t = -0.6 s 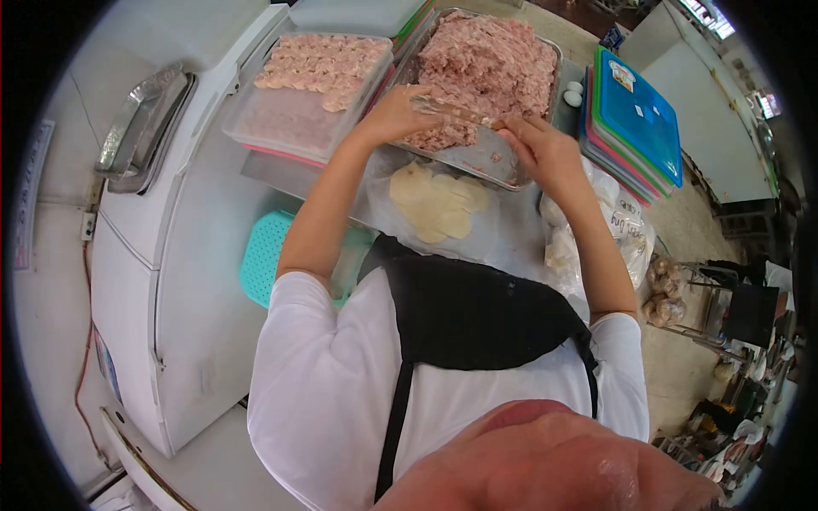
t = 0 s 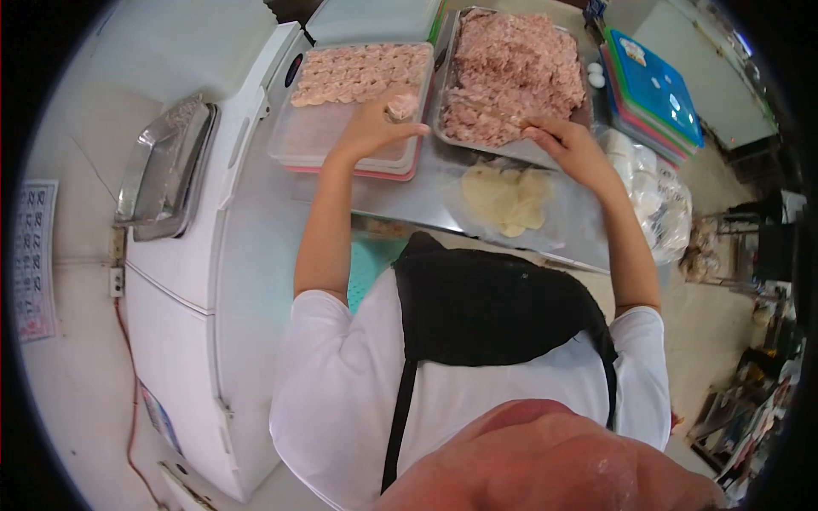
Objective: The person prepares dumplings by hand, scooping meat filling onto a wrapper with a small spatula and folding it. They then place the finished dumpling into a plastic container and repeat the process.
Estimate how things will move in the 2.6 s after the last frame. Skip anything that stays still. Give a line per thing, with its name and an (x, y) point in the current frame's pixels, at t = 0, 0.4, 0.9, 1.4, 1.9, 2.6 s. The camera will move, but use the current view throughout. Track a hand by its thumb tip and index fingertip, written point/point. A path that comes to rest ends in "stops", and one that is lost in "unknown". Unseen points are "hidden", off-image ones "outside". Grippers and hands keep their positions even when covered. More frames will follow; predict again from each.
small metal spatula: (496, 116) (489, 136) (541, 132) (583, 102) (580, 142) (563, 144)
meat-filled dumpling: (401, 107) (357, 109) (378, 106) stops
left hand: (415, 127)/(404, 94) (363, 118)/(351, 87) (384, 116)/(375, 79) (523, 191)/(531, 176) (542, 186)/(545, 179) (477, 147)/(476, 138)
right hand: (533, 136)/(530, 126) (519, 169)/(520, 165) (568, 159)/(569, 170) (593, 109)/(594, 110) (598, 140)/(601, 143) (590, 146)/(591, 148)

